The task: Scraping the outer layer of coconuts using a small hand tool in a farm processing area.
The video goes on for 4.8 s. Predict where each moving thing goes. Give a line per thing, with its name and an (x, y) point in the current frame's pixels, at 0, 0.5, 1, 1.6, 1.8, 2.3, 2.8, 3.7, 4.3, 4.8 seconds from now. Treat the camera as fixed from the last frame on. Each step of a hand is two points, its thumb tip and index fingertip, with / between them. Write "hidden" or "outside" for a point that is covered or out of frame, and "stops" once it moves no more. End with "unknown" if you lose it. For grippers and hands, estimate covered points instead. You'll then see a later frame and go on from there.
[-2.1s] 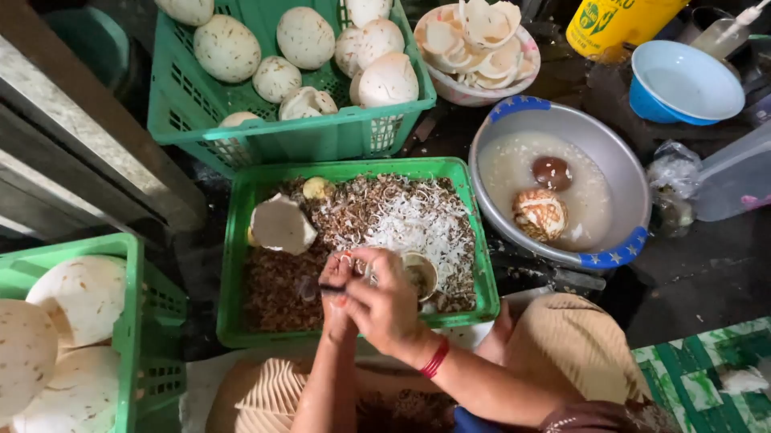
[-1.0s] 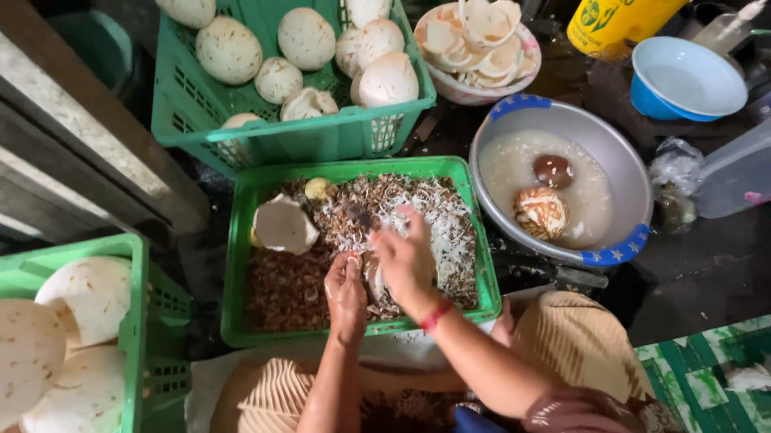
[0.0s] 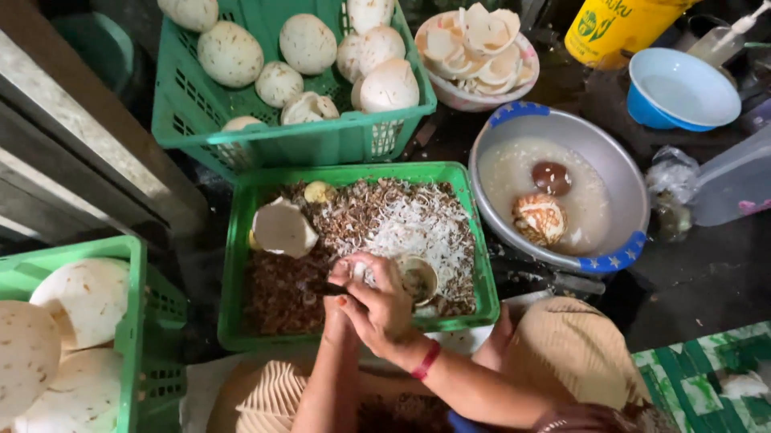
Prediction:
small black-handled peeler: (336, 289) (358, 254) (374, 240) (391, 226) (337, 264) (345, 277) (316, 228) (422, 197) (342, 251) (363, 219)
curved brown-skinned coconut piece: (361, 274) (365, 286) (330, 268) (274, 269) (257, 272) (240, 275) (230, 279) (346, 265) (355, 284) (366, 279)
left hand: (359, 257)/(367, 257) (362, 259)/(368, 259) (310, 265)/(316, 257) (257, 273)/(253, 266) (234, 283)/(228, 276) (217, 282)/(208, 274) (206, 287)/(201, 279) (324, 260)/(327, 250) (342, 258)/(356, 257) (353, 254)/(371, 254)
right hand: (338, 298)/(331, 280) (365, 255)/(363, 260) (445, 268)/(460, 271) (394, 242)/(400, 234) (357, 277)/(344, 272) (371, 289)/(365, 280) (323, 246)/(320, 226) (410, 200)/(413, 208) (346, 254)/(345, 264) (374, 231)/(373, 239)

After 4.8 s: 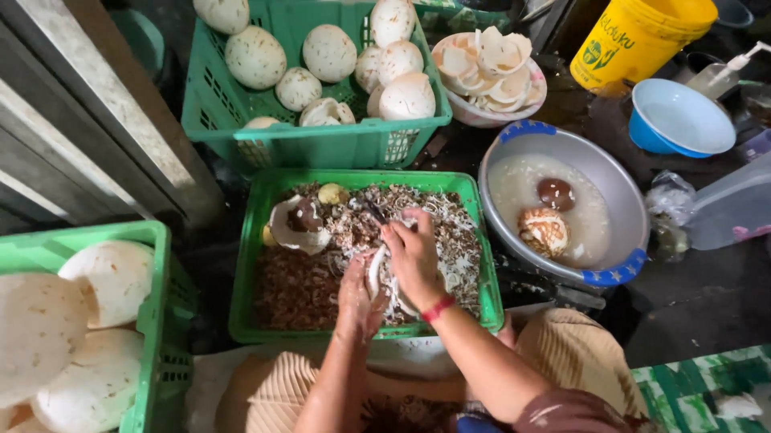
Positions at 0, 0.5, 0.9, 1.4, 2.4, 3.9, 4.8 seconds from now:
small black-handled peeler: (376, 215) (370, 231) (359, 249) (377, 219) (383, 270) (409, 211) (397, 238)
curved brown-skinned coconut piece: (375, 274) (371, 272) (370, 274) (381, 278) (363, 257) (398, 275) (376, 274)
left hand: (364, 249)/(380, 251) (379, 279)/(379, 258) (393, 286)/(380, 260) (369, 253)/(382, 249) (348, 253)/(352, 237) (386, 248)/(399, 255) (365, 253)/(374, 263)
right hand: (386, 227)/(384, 236) (377, 235)/(376, 244) (380, 248)/(376, 259) (386, 230)/(387, 245) (365, 275)/(371, 269) (415, 226)/(410, 237) (399, 237)/(396, 261)

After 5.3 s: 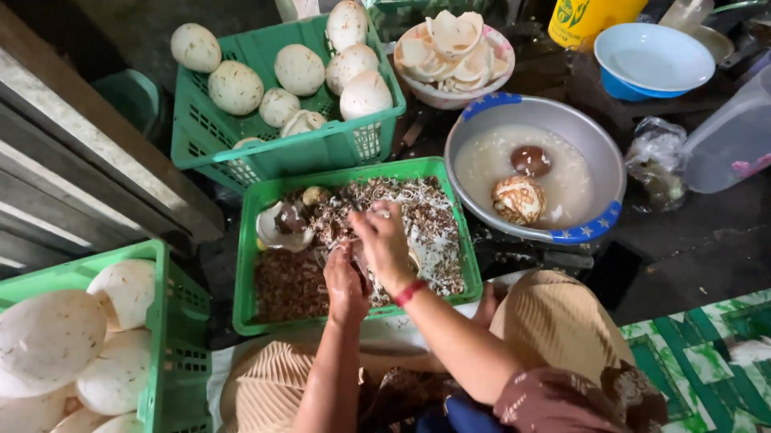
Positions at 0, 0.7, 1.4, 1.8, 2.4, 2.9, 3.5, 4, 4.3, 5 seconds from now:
small black-handled peeler: (353, 209) (336, 233) (344, 235) (357, 209) (341, 234) (367, 210) (359, 215) (352, 225) (332, 244) (323, 259)
curved brown-skinned coconut piece: (360, 260) hidden hidden (367, 269) (370, 270) (372, 270) (365, 268) (359, 267) (354, 268) (359, 254)
left hand: (343, 245)/(357, 260) (333, 241)/(345, 240) (342, 241)/(366, 240) (341, 239)/(359, 243) (351, 243)/(369, 251) (352, 253)/(365, 254) (359, 263)/(363, 254) (351, 241)/(359, 245) (350, 239)/(361, 240) (350, 233)/(362, 237)
right hand: (352, 212)/(355, 231) (338, 236)/(349, 249) (342, 241)/(349, 247) (358, 217)/(360, 234) (342, 240)/(350, 255) (369, 216)/(372, 227) (362, 230)/(363, 235) (355, 229)/(359, 241) (346, 239)/(352, 249) (337, 249)/(349, 260)

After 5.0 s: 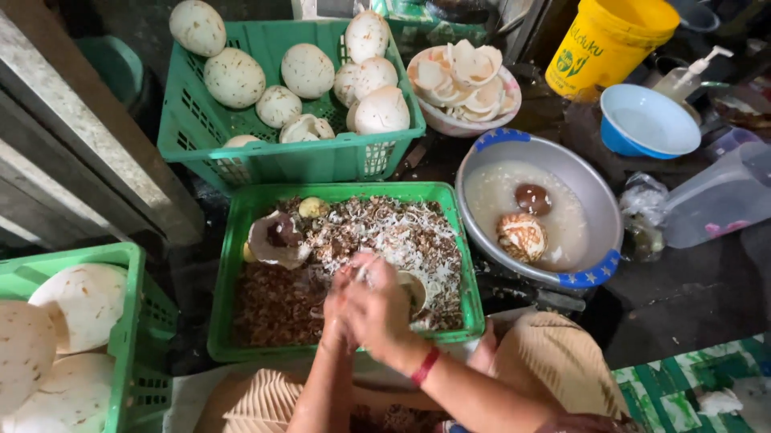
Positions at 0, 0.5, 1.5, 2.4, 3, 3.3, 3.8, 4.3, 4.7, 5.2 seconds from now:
small black-handled peeler: (328, 286) (373, 233) (336, 301) (336, 297) (330, 301) (335, 301) (363, 238) (366, 250) (379, 246) (353, 265)
curved brown-skinned coconut piece: (360, 280) (374, 299) (368, 291) (367, 285) (360, 287) (365, 287) (369, 300) (366, 297) (376, 302) (366, 301)
left hand: (353, 258)/(364, 262) (355, 266)/(368, 268) (356, 275)/(369, 276) (343, 272)/(348, 275) (362, 267)/(377, 269) (358, 267)/(371, 270) (354, 267)/(367, 264) (354, 271)/(370, 277) (361, 265)/(369, 274) (362, 260)/(373, 267)
right hand: (345, 277)/(355, 289) (371, 254)/(374, 268) (368, 282)/(371, 275) (359, 282)/(366, 294) (347, 287)/(356, 294) (365, 281)/(366, 281) (366, 258)/(368, 262) (367, 264)/(371, 265) (381, 259)/(383, 270) (360, 274)/(362, 280)

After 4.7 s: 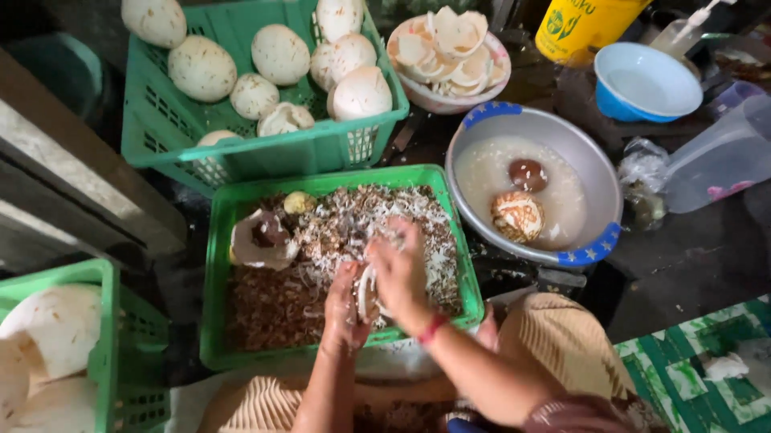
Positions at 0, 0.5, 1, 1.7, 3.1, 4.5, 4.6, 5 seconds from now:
small black-handled peeler: (364, 236) (337, 258) (320, 287) (345, 238) (344, 241) (339, 258) (381, 227) (454, 283)
curved brown-skinned coconut piece: (366, 292) (354, 294) (358, 279) (357, 289) (350, 285) (350, 293) (358, 291) (310, 282)
left hand: (348, 256)/(357, 264) (347, 251)/(360, 258) (340, 255)/(349, 258) (347, 254)/(353, 260) (341, 256)/(357, 260) (357, 276)/(352, 264) (340, 262)/(347, 269) (284, 265)/(294, 265)
right hand: (367, 249)/(370, 260) (346, 267)/(348, 273) (331, 285)/(333, 284) (351, 260)/(358, 276) (344, 256)/(346, 266) (344, 263)/(344, 264) (376, 235)/(374, 236) (446, 263)/(434, 266)

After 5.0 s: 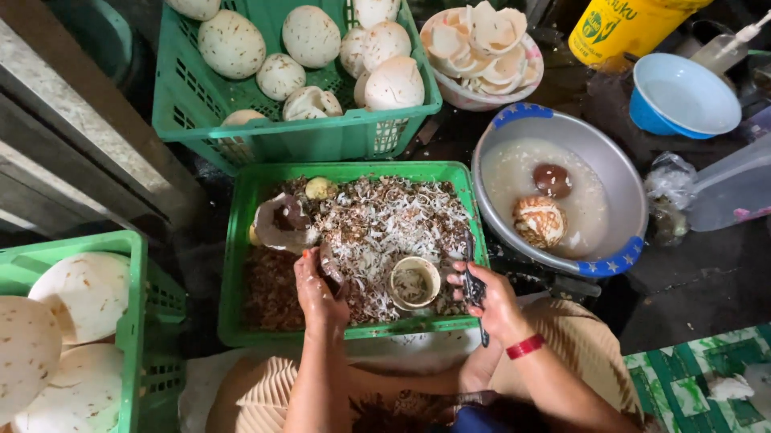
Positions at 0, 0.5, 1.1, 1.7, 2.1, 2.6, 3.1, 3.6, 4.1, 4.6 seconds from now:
small black-handled peeler: (473, 284) (447, 266) (437, 258) (413, 226) (337, 236) (317, 249) (347, 238) (356, 208) (366, 210) (323, 251)
curved brown-skinned coconut piece: (330, 272) (334, 269) (328, 264) (356, 258) (359, 258) (350, 243) (351, 267) (360, 262) (364, 264) (358, 246)
left hand: (305, 253)/(315, 254) (313, 248)/(320, 251) (309, 244)/(311, 247) (346, 236)/(343, 234) (357, 230)/(370, 236) (342, 229)/(356, 231) (343, 237)/(362, 244) (348, 233)/(364, 237) (348, 231)/(361, 233) (349, 230)/(357, 230)
right hand: (468, 264)/(454, 265) (433, 265)/(434, 264) (431, 261)/(431, 260) (411, 241)/(407, 231) (358, 237)/(352, 231) (337, 245)/(346, 246) (354, 231)/(358, 233) (360, 229)/(366, 238) (362, 223)/(364, 233) (340, 253)/(343, 254)

